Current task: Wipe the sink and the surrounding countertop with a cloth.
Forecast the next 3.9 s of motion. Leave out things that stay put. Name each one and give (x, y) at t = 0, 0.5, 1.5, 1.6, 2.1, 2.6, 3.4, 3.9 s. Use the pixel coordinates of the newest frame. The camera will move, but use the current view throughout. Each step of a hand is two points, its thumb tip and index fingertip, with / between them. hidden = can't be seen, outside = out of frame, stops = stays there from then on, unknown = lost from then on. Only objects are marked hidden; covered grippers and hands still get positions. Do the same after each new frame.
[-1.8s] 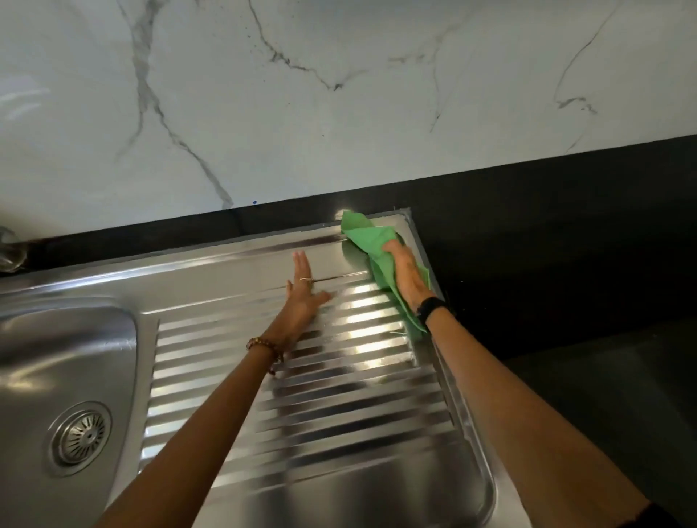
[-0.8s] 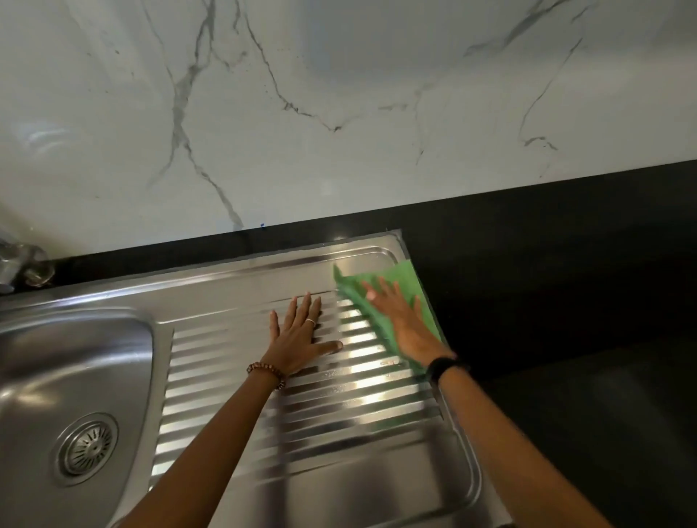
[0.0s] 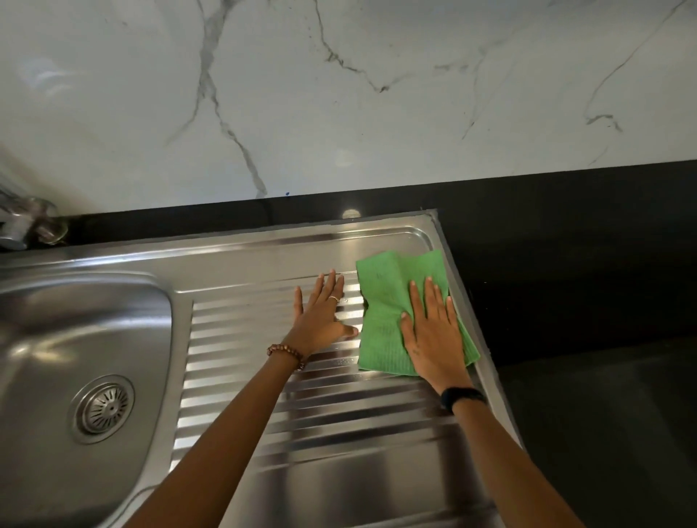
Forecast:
green cleaning cloth: (409, 314) (374, 285) (246, 330) (299, 323) (418, 323) (400, 326) (185, 361) (368, 337)
left hand: (357, 324)/(340, 271) (224, 358)/(180, 314) (253, 399)/(215, 360) (305, 395)/(268, 349) (383, 407)/(341, 345) (255, 397)/(208, 358) (221, 414)/(157, 380) (369, 416)/(327, 355)
right hand: (405, 313)/(416, 282) (360, 281)/(392, 260) (244, 329)/(242, 302) (296, 322)/(293, 296) (424, 324)/(434, 298) (373, 321)/(410, 288) (188, 368)/(170, 345) (376, 344)/(361, 313)

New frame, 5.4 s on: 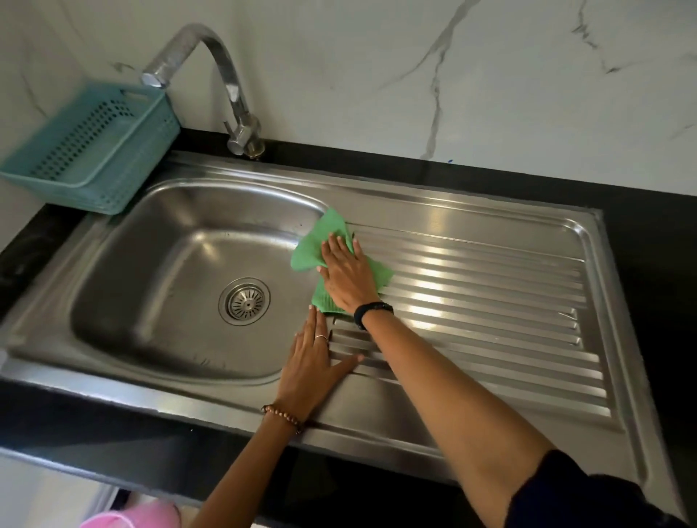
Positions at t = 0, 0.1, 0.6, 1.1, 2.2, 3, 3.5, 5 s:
green cleaning cloth: (337, 261) (336, 269) (510, 316) (565, 345) (350, 309) (577, 371) (438, 327) (583, 392)
left hand: (363, 351)/(319, 301) (362, 349)/(320, 303) (481, 388)/(443, 322) (457, 383)/(416, 317) (365, 370)/(321, 321) (459, 404)/(429, 343) (383, 402)/(333, 333) (440, 411)/(418, 352)
right hand: (321, 263)/(327, 239) (325, 274)/(327, 249) (505, 316)/(506, 290) (563, 340)/(575, 317) (341, 316)/(340, 287) (574, 374)/(590, 349) (424, 335)/(431, 307) (578, 399)/(593, 370)

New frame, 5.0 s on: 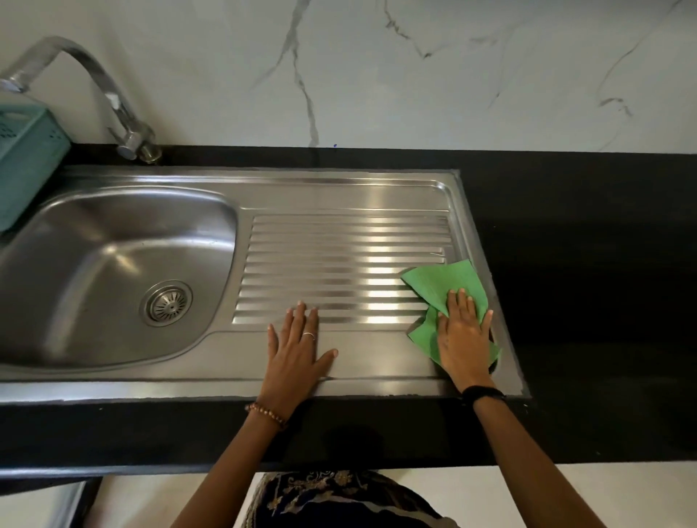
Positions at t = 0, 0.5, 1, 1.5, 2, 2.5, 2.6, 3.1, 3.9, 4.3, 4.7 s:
green cleaning cloth: (450, 308) (286, 293) (260, 314) (444, 309) (422, 314) (233, 308) (220, 319) (388, 318) (423, 382) (288, 370) (298, 377)
left hand: (334, 345)/(311, 300) (259, 355)/(228, 312) (270, 362)/(250, 322) (370, 380)/(347, 329) (282, 381)/(247, 336) (259, 388)/(219, 341) (261, 382)/(218, 340) (368, 399)/(352, 344) (297, 392)/(279, 347) (196, 399)/(186, 359) (190, 417)/(190, 373)
right hand: (446, 314)/(456, 289) (279, 301)/(283, 273) (265, 322)/(257, 292) (450, 319)/(457, 290) (423, 326)/(429, 302) (237, 321)/(233, 294) (227, 330)/(217, 304) (398, 337)/(393, 304) (427, 381)/(426, 373) (275, 372)/(281, 374) (303, 379)/(295, 361)

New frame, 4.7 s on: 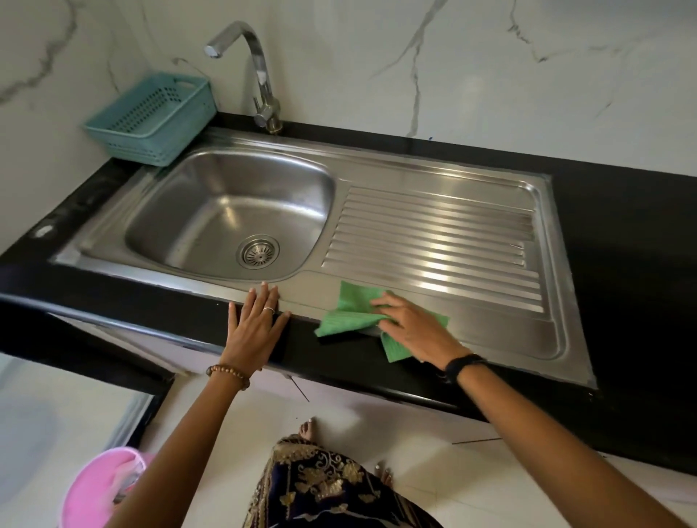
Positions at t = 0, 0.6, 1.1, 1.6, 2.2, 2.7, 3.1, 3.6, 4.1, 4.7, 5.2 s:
green cleaning cloth: (372, 318) (279, 288) (294, 288) (193, 275) (208, 277) (143, 260) (117, 251) (132, 194) (122, 189) (211, 143) (248, 154)
teal plastic basket: (154, 118) (154, 118) (154, 118) (154, 118) (154, 118) (154, 118) (154, 118) (154, 115) (145, 104) (151, 113) (146, 113)
left hand: (281, 327)/(286, 293) (206, 283)/(204, 256) (182, 270)/(193, 259) (131, 260)/(140, 241) (122, 250)/(133, 235) (84, 229)/(101, 207) (92, 202)/(105, 186) (135, 152)/(145, 129) (122, 123)/(126, 117) (132, 140)/(136, 136) (132, 144)/(139, 129)
right hand: (378, 319)/(371, 306) (258, 290)/(240, 273) (277, 305)/(269, 284) (168, 278)/(163, 265) (191, 286)/(182, 263) (124, 270)/(121, 250) (98, 259)/(97, 239) (112, 189)/(118, 175) (114, 199)/(120, 174) (200, 152)/(201, 133) (238, 158)/(244, 140)

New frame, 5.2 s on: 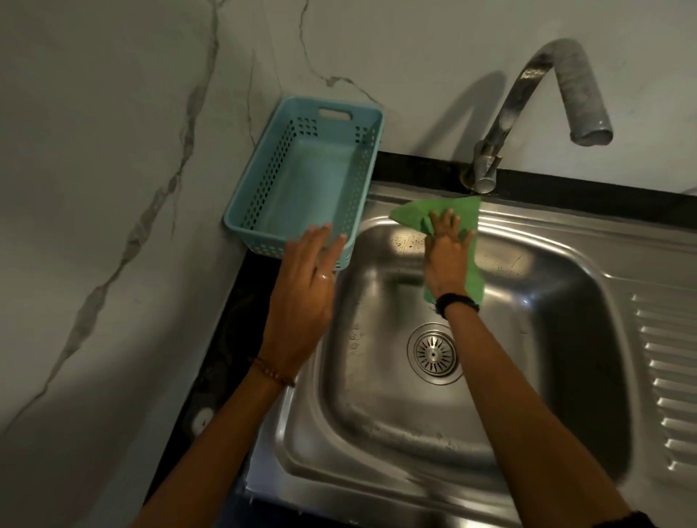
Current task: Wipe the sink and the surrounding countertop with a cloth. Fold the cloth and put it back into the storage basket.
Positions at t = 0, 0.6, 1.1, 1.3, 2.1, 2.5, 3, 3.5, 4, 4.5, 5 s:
green cleaning cloth: (446, 232) (501, 235) (588, 328) (604, 400) (350, 432) (377, 371) (525, 402) (481, 400) (476, 356) (516, 341) (386, 280)
left hand: (330, 266)/(335, 237) (410, 456)/(410, 358) (377, 435)/(398, 380) (383, 436)/(392, 391) (286, 412)/(314, 367) (291, 372)/(297, 345) (472, 352)/(530, 382) (497, 348)/(523, 364) (428, 326)/(449, 308) (415, 272)/(460, 271) (326, 257)/(322, 257)
right hand: (431, 237)/(435, 207) (508, 257)/(503, 215) (601, 342)/(614, 306) (610, 419)/(631, 377) (326, 505)/(364, 472) (407, 378)/(387, 374) (619, 374)/(561, 368) (527, 352)/(466, 351) (536, 357)/(522, 318) (639, 300)/(610, 302) (448, 276)/(446, 220)

